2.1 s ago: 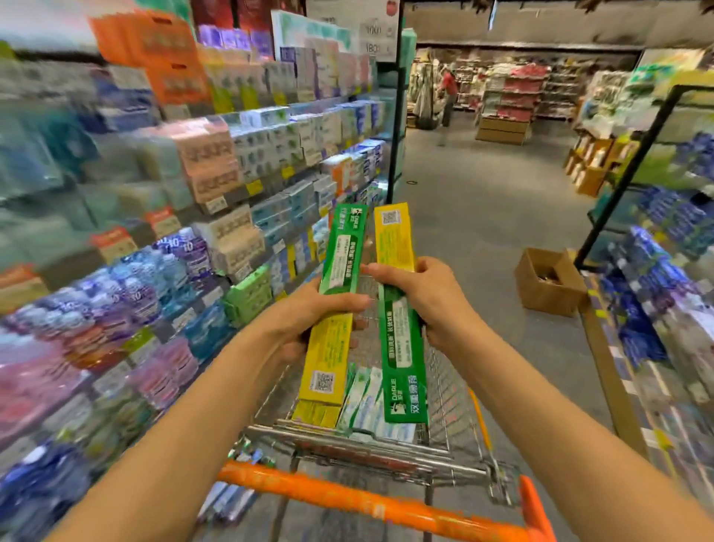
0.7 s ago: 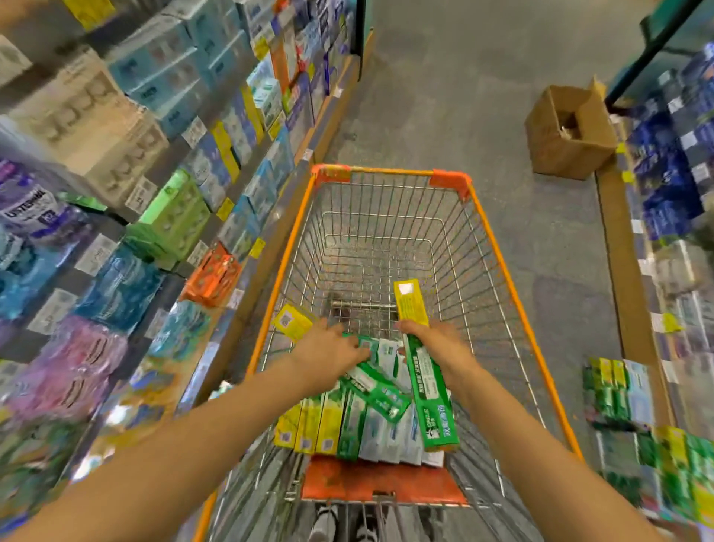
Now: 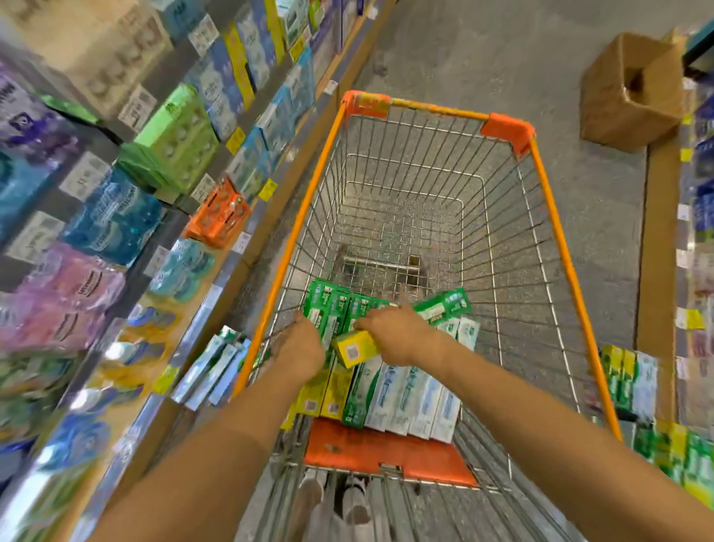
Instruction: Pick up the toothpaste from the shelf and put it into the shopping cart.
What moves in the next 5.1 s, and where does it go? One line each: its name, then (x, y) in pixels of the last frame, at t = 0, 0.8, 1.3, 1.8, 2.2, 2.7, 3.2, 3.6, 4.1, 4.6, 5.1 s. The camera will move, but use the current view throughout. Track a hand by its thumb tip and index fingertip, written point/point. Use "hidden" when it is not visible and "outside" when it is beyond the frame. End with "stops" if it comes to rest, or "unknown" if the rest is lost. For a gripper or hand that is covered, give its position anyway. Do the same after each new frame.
green and yellow toothpaste box: (303, 344) (311, 325) (305, 329) (298, 323) stops
green and yellow toothpaste box: (402, 326) (340, 338) (328, 340) (320, 337) stops
left hand: (306, 347)/(286, 309) (310, 340)/(287, 305) (299, 344)/(295, 318) (323, 306)/(334, 280) (686, 412)/(694, 375) outside outside outside outside outside outside
right hand: (381, 350)/(357, 323) (326, 385)/(301, 365) (338, 392)/(330, 337) (412, 304)/(407, 250) outside unknown

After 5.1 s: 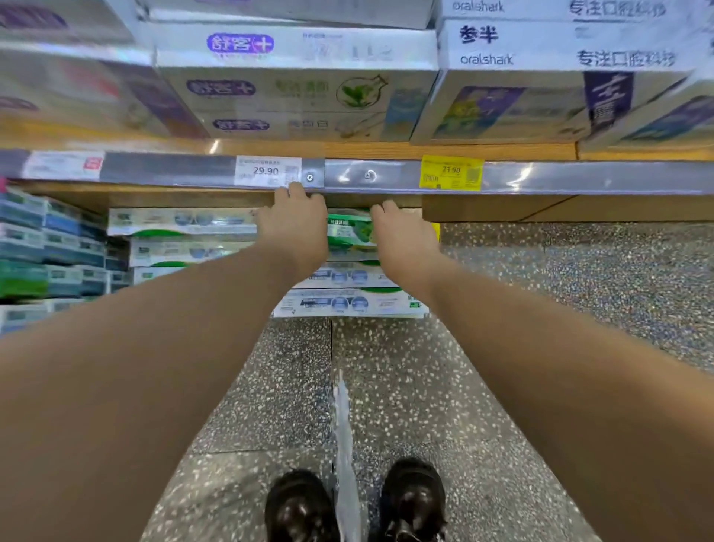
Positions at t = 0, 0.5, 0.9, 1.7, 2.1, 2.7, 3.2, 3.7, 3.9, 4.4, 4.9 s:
left hand: (309, 238)/(304, 207) (93, 33)/outside unknown

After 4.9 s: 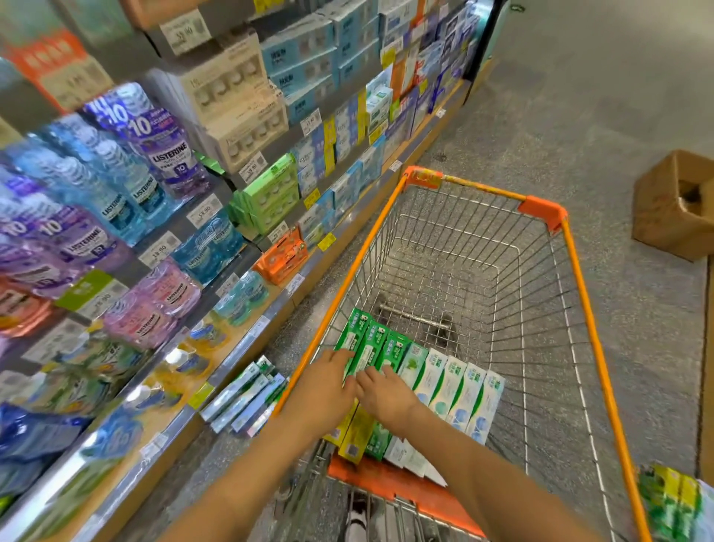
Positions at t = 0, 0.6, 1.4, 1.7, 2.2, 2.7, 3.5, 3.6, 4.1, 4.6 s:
green and yellow toothpaste box: (374, 397) (375, 446) stops
left hand: (354, 368)/(354, 343) outside/(547, 496) unknown
right hand: (372, 400)/(353, 371) outside unknown

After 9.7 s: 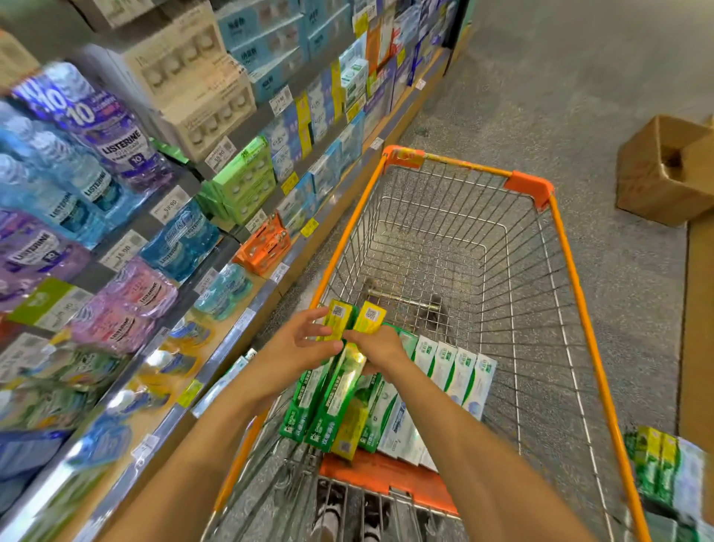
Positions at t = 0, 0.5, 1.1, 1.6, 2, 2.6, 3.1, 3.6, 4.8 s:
left hand: (341, 341)/(334, 306) (346, 347)/(342, 314) (679, 471)/(653, 392) outside outside outside outside outside unknown
right hand: (340, 333)/(358, 346) (331, 339)/(357, 351) outside unknown

